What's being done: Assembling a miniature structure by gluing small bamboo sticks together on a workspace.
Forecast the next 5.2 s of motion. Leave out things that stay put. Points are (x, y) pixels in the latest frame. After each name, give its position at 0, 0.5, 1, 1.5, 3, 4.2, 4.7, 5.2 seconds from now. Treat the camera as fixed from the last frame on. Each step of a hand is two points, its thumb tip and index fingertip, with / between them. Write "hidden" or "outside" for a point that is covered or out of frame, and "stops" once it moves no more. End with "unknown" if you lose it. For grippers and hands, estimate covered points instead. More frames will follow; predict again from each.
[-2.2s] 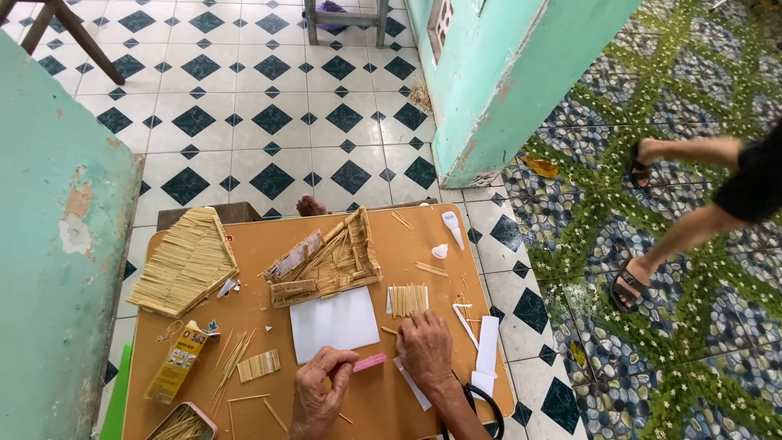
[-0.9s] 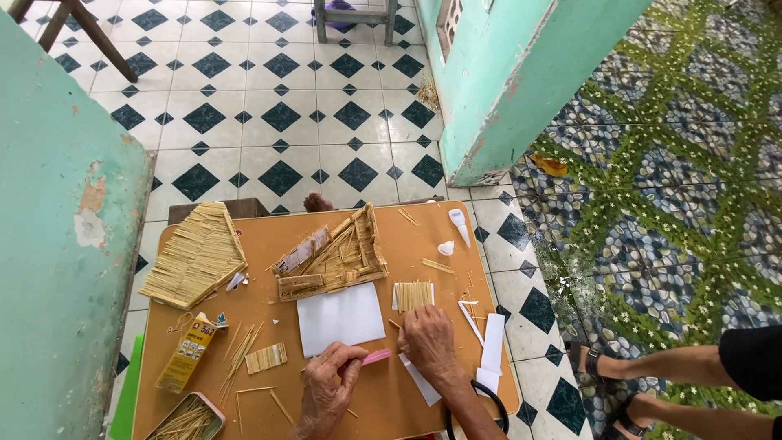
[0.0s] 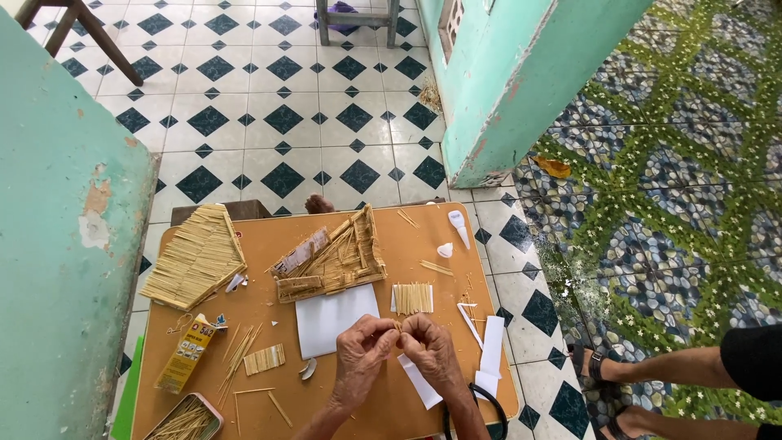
thin bamboo stick: (400, 328) hidden hidden hidden (411, 353) (389, 322) stops
left hand: (397, 332)/(400, 327) (387, 327)/(388, 330) (392, 332)/(393, 337) (398, 334)/(399, 339) (411, 354)/(414, 353) (385, 329)/(388, 326) stops
right hand: (400, 336)/(407, 342) (390, 339)/(391, 336) (392, 342)/(391, 340) (388, 351)/(399, 325) (414, 345)/(415, 350) (442, 277)/(443, 289) (442, 282)/(452, 284) (436, 279)/(448, 285)

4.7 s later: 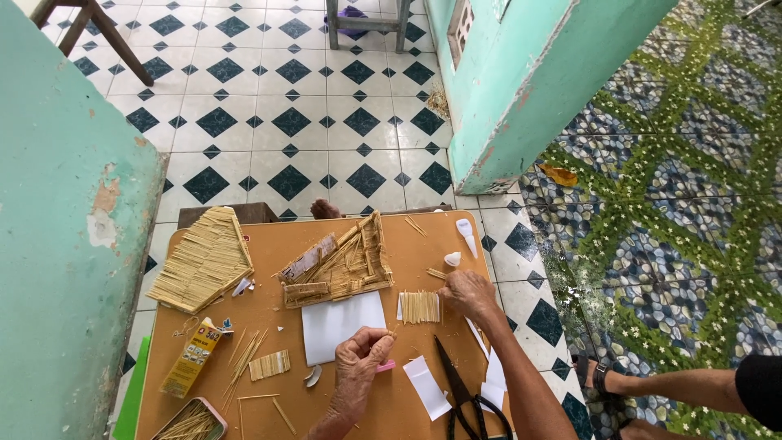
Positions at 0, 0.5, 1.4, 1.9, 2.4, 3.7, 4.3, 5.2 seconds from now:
right hand: (449, 291)/(458, 293) (443, 288)/(454, 294) (441, 283)/(449, 289) (441, 283)/(449, 289) (442, 285)/(451, 291) (444, 304)/(445, 296) (446, 298)/(437, 284) (440, 300)/(436, 287)

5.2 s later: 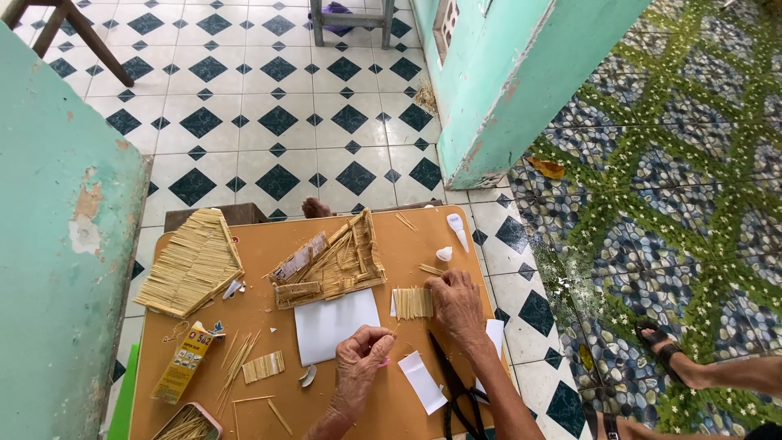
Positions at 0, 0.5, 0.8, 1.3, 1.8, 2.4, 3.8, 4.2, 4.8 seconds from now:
thin bamboo stick: (396, 329) (406, 328) (410, 337) (408, 337) (426, 347) (401, 340) (400, 311) (396, 311) (394, 310)
left hand: (391, 339)/(394, 338) (401, 338)/(404, 336) (412, 346)/(412, 346) (409, 347)/(410, 347) (422, 355)/(424, 354) (398, 344)/(397, 346) (394, 314)/(395, 320) (391, 315)/(391, 317) (387, 312)/(392, 312)
right hand: (433, 296)/(429, 283) (426, 315)/(418, 307) (416, 340)/(412, 337) (413, 339)/(410, 335) (433, 343)/(428, 348) (410, 331)/(407, 344) (406, 298)/(416, 303) (404, 309)/(408, 306) (415, 322)/(417, 330)

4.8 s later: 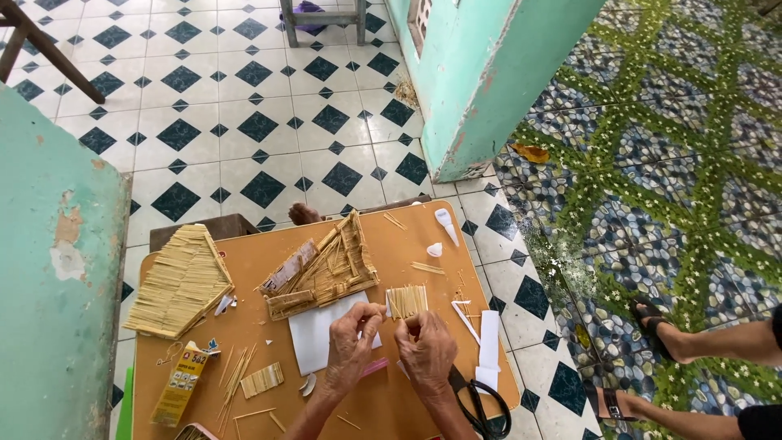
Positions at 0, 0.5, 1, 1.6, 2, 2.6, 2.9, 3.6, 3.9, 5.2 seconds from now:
left hand: (379, 315)/(384, 314) (381, 316)/(385, 312) (377, 324)/(381, 323) (380, 329)/(381, 324) (381, 329)/(385, 314) (382, 331)/(385, 319) (378, 332)/(381, 325) (377, 323)/(379, 316) (375, 321)/(381, 311) (367, 322)/(374, 310)
right hand: (409, 321)/(411, 329) (383, 333)/(395, 327) (383, 343)/(381, 303) (383, 325)/(381, 292) (382, 325)/(382, 290) (384, 324)/(384, 288) (385, 325)/(383, 288) (407, 310)/(395, 297) (397, 317)/(387, 303) (413, 325)/(410, 331)

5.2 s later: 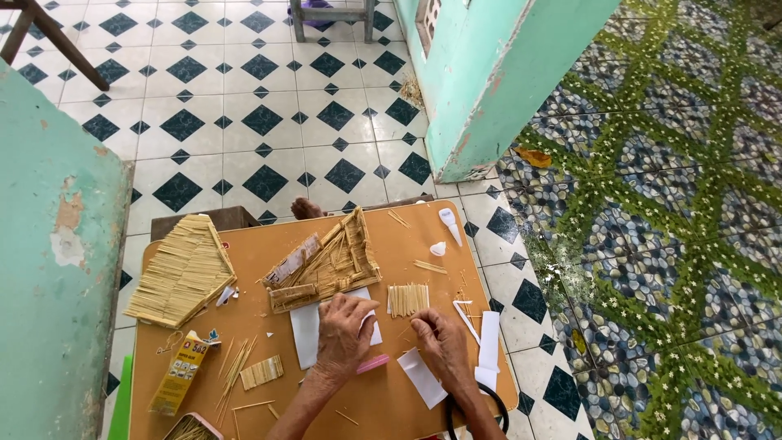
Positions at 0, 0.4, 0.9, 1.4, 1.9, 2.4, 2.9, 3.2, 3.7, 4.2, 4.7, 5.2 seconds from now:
thin bamboo stick: hidden (401, 337) (401, 336) (418, 314) (413, 320) (412, 320) (408, 313) hidden hidden hidden hidden hidden
left hand: (370, 317)/(377, 306) (382, 317)/(384, 310) (382, 319)/(385, 314) (405, 315)/(410, 311) (413, 326)/(413, 338) (420, 333)/(414, 347) (399, 316)/(404, 314) (394, 312)/(415, 306) (383, 323)/(425, 301) (384, 321)/(423, 301) stops
right hand: (416, 322)/(412, 328) (414, 327)/(416, 323) (412, 340)/(416, 338) (433, 317)/(435, 328) (407, 344)/(409, 315) (411, 350)/(415, 312) (441, 322)/(441, 286) (434, 319)/(433, 280) (433, 317)/(432, 282) (430, 313)/(426, 278) stops

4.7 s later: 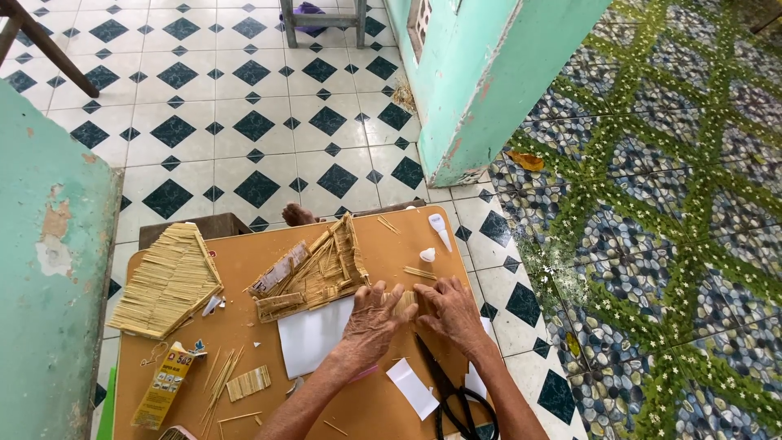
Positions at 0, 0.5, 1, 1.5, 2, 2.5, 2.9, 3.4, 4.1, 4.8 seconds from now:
left hand: (375, 328)/(413, 308) (377, 326)/(415, 307) (377, 323)/(416, 305) (374, 326)/(414, 306) (373, 323)/(417, 300) (387, 316)/(418, 305) stops
right hand: (422, 319)/(416, 284) (421, 319)/(415, 285) (413, 321)/(412, 286) (414, 321)/(413, 287) (424, 310)/(416, 292) (425, 306)/(416, 295) (421, 327)/(414, 291) (420, 324)/(413, 292) (419, 309)/(406, 296) (412, 311)/(402, 304)

